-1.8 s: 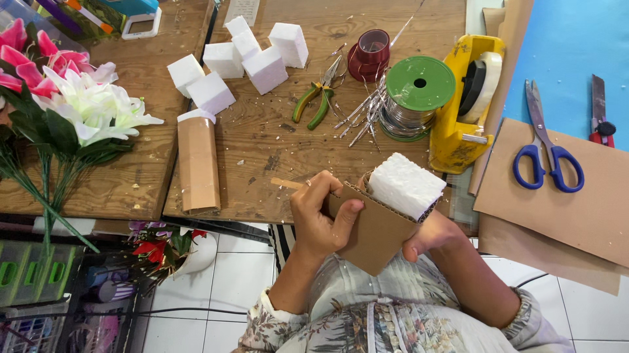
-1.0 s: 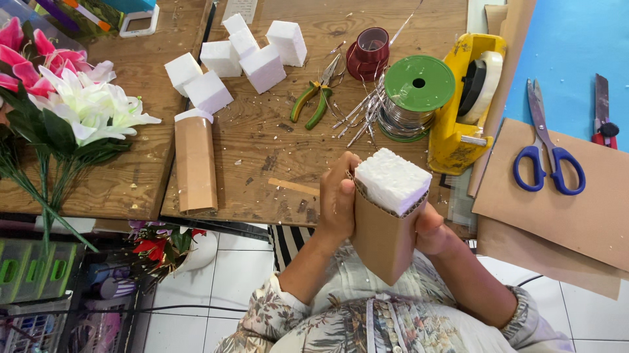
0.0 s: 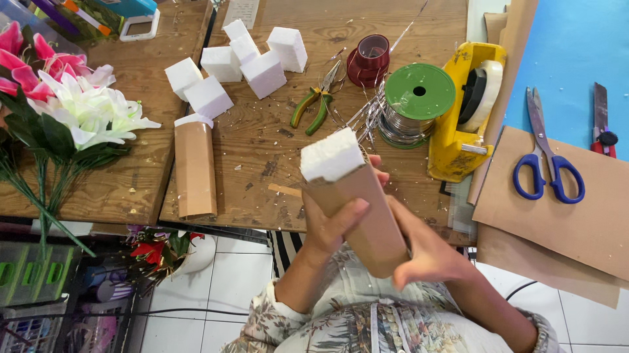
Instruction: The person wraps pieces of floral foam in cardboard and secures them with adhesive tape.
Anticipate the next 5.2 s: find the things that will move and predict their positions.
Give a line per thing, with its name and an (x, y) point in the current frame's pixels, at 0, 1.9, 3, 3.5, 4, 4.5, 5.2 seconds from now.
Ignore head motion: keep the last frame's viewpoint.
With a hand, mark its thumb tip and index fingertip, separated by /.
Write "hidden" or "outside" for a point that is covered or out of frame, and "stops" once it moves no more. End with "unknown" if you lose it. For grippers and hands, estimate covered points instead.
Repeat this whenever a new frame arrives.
large white foam block in cardboard sleeve: (355, 203) (326, 198) (319, 192) (330, 196) (411, 216) (449, 208) (471, 213)
left hand: (366, 211)/(349, 162) (345, 229)/(331, 197) (343, 217)/(338, 190) (354, 229)/(338, 200) (408, 260)/(391, 208) (435, 239)/(432, 188) (462, 253)/(441, 197)
right hand: (393, 303)/(354, 204) outside unknown

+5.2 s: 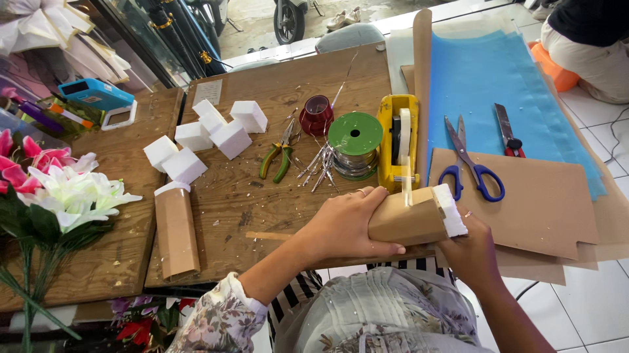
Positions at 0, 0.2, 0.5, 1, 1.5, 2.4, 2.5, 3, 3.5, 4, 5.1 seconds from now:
large white foam block in cardboard sleeve: (405, 220) (411, 276) (393, 301) (384, 273) (393, 268) (338, 223) (339, 219) (359, 210) (331, 222) (356, 231) (366, 201)
left hand: (403, 255)/(381, 212) (406, 299)/(395, 250) (392, 322)/(383, 271) (392, 298)/(373, 256) (396, 290)/(384, 247) (344, 246)/(309, 216) (349, 237)/(311, 208) (362, 230)/(325, 205) (344, 234)/(339, 219) (375, 254)/(365, 241) (379, 208)/(378, 204)
right hand: (433, 232)/(438, 214) (415, 210)/(428, 172) (404, 210)/(411, 192) (408, 183)/(425, 159) (407, 190)/(405, 185) (393, 229)/(394, 227) (383, 242)/(383, 245) (334, 283)/(338, 221) (351, 284)/(351, 226) (386, 278)/(374, 241) (399, 271)/(403, 276)

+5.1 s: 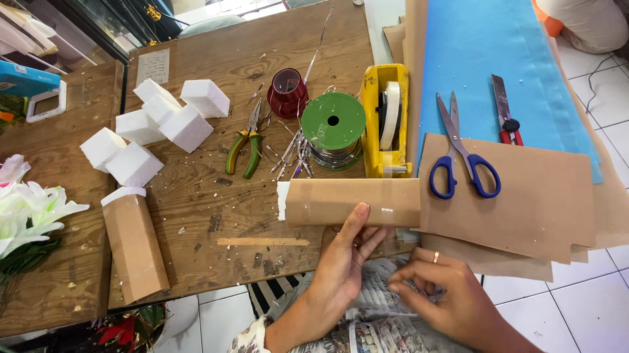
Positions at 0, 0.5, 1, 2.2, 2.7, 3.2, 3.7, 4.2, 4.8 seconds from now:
large white foam block in cardboard sleeve: (350, 202) (352, 211) (369, 266) (293, 198) (315, 208) (281, 197) (289, 209) (290, 209) (301, 198)
left hand: (366, 213)/(363, 202) (365, 221)/(358, 207) (390, 314)/(382, 273) (320, 218)/(306, 192) (345, 230)/(334, 210) (296, 204)/(298, 193) (317, 216)/(305, 199) (322, 213)/(299, 197) (300, 218)/(295, 199)
right hand: (391, 286)/(395, 289) (397, 219)/(403, 181) (394, 199)/(397, 180) (349, 245)/(349, 253) (392, 222)/(365, 222) (341, 230)/(353, 187) (323, 215)/(335, 203) (324, 215)/(333, 217) (327, 224)/(331, 210)

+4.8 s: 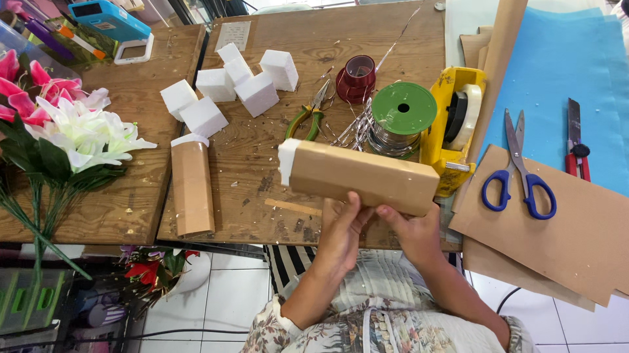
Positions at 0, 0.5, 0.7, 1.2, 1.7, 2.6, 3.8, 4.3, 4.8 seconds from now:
large white foam block in cardboard sleeve: (358, 176) (362, 183) (363, 183) (362, 193) (433, 218) (450, 212) (443, 265) (408, 219) (369, 196)
left hand: (356, 192)/(350, 177) (346, 184)/(338, 176) (325, 189)/(327, 170) (323, 187)/(317, 178) (402, 211)/(397, 205) (416, 202)/(407, 198) (401, 276)/(404, 236) (365, 234)/(361, 194) (354, 226)/(337, 208)
right hand: (377, 205)/(383, 194) (379, 208)/(383, 200) (377, 215)/(387, 197) (379, 228)/(391, 205) (463, 148)/(453, 165) (441, 238)/(447, 262) (452, 183)/(448, 174) (399, 197)/(396, 194) (387, 222)/(372, 221)

